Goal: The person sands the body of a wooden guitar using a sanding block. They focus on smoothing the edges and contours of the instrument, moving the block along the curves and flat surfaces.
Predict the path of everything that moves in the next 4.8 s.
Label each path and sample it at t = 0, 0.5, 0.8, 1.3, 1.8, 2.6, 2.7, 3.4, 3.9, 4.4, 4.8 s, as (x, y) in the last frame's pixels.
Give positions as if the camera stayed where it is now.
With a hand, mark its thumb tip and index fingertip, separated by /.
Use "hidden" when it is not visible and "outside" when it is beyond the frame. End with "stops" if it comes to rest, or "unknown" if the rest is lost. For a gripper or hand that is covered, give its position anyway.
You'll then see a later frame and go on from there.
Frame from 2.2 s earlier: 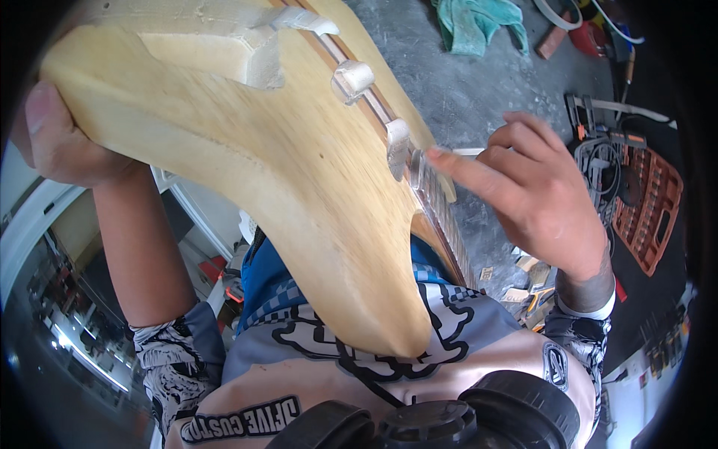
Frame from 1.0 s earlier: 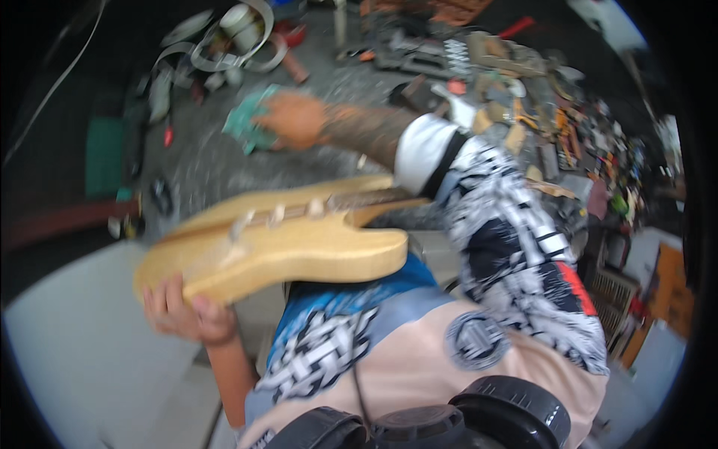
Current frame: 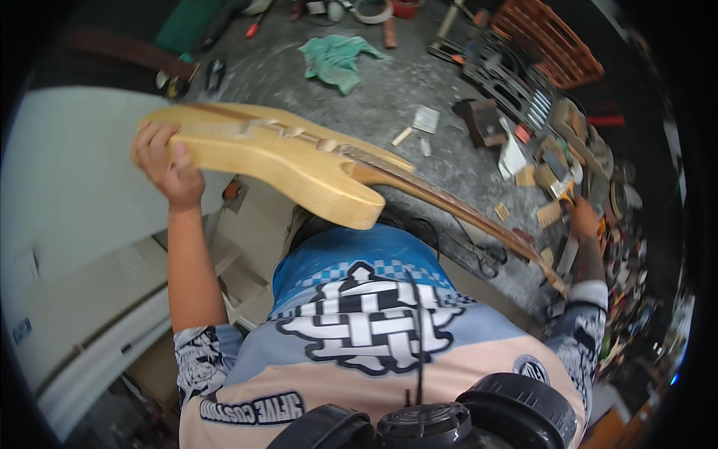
wooden electric guitar: (292, 161) (288, 159) (266, 160) (258, 156) (246, 154) (241, 152) (239, 154) (249, 160) (276, 181) (279, 190) (283, 170)
paintbrush with yellow handle: (561, 187) (608, 147) (384, 146) (368, 144) (349, 111) (376, 118) (368, 119) (444, 94) stops
left hand: (176, 143)/(173, 124) (182, 148)/(179, 130) (182, 151)/(179, 132) (192, 151)/(187, 134) (186, 160)/(181, 138) (186, 175)/(183, 148) (185, 175)/(182, 149) (183, 194)/(177, 161) (166, 206)/(164, 176) (162, 208)/(162, 176) (165, 171)/(166, 144)
right hand: (567, 205)/(575, 203) (628, 158)/(637, 153) (425, 137)/(427, 114) (409, 123)/(406, 113) (333, 47)/(351, 34) (350, 63)/(355, 49) (356, 66)/(362, 52) (454, 116)/(462, 88) (358, 188)/(344, 170) (379, 148)/(379, 139) (387, 191)/(382, 166)

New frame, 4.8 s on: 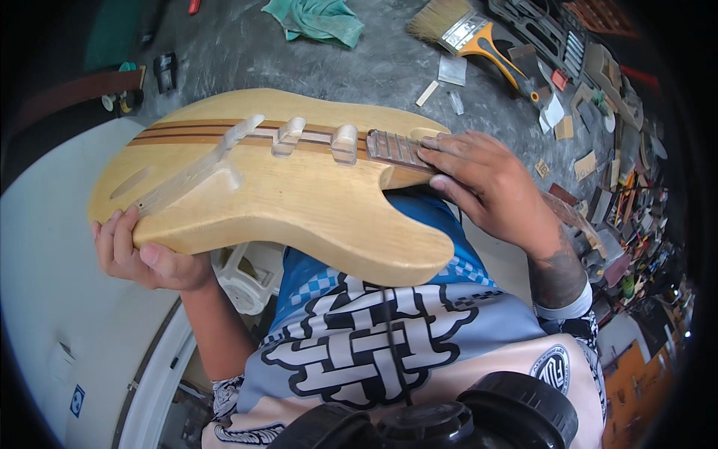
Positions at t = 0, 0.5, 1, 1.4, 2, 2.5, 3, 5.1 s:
wooden electric guitar: (297, 180) (299, 158) (307, 154) (310, 143) (301, 146) (306, 149) (293, 156) (302, 168)
left hand: (147, 248)/(132, 206) (139, 200)/(128, 160) (131, 192)/(121, 155) (114, 179)/(114, 138) (114, 180)/(110, 139) (119, 188)/(114, 147) (126, 206)/(113, 170) (136, 221)/(126, 184)
right hand: (437, 183)/(426, 150) (384, 136)/(398, 124) (441, 156)/(450, 133) (382, 127)/(398, 102) (464, 161)/(479, 131) (380, 130)/(398, 97) (576, 169)/(581, 165) (648, 164)/(640, 157)

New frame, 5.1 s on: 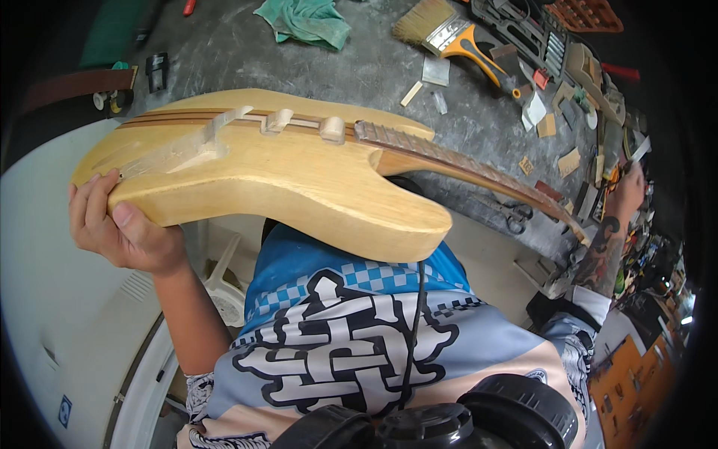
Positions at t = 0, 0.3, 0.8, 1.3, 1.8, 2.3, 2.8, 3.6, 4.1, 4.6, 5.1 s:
wooden electric guitar: (289, 161) (293, 159) (290, 160) (290, 167) (289, 163) (295, 161) (324, 169) (335, 164) (328, 168) stops
flat metal scraper blade: (639, 150) (585, 103) (529, 110) (398, 136) (381, 131) (381, 137) (381, 142) stops
left hand: (122, 206)/(114, 168) (121, 204)/(114, 163) (120, 215)/(112, 177) (110, 220)/(105, 171) (103, 190)/(107, 154) (171, 134)/(174, 100) (342, 142)/(351, 125) (344, 140)/(344, 133) (345, 142)/(342, 133) (349, 144)/(345, 134) (350, 142)/(338, 131)
right hand: (637, 164)/(629, 158) (589, 123)/(585, 119) (533, 139)/(521, 119) (427, 147)/(422, 137) (417, 145)/(413, 132) (413, 149)/(416, 138) (407, 157)/(414, 141) (408, 162)/(419, 140) (403, 162)/(413, 144) stops

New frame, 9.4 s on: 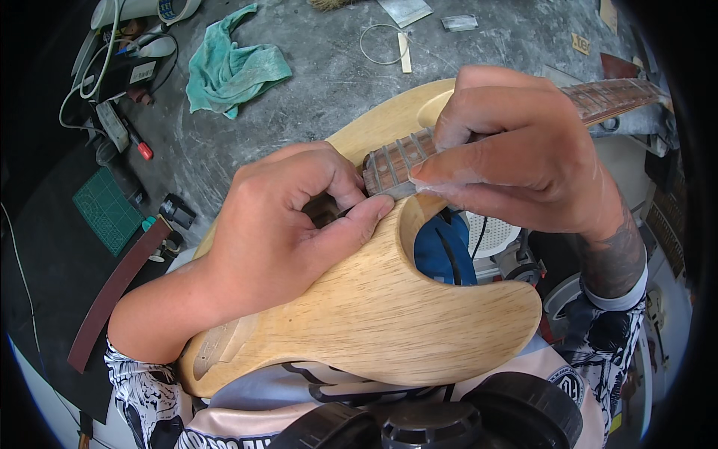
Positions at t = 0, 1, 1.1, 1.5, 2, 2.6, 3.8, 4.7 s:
right hand: (446, 199)/(436, 174) (444, 196)/(437, 172) (444, 198)/(436, 173) (444, 197)/(435, 176) (437, 184)/(433, 169) (448, 192)/(439, 169) stops

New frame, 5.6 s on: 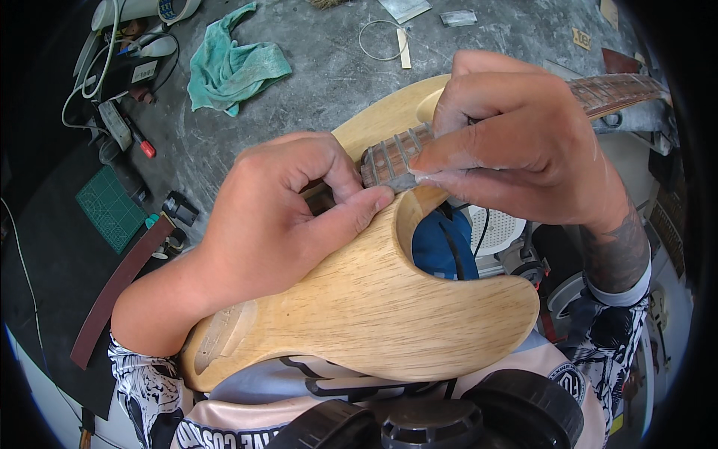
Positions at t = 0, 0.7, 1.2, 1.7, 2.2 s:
right hand: (444, 184)/(436, 163) (441, 175)/(432, 161) (447, 182)/(437, 163) (444, 177)/(435, 162) (438, 161)/(433, 148)

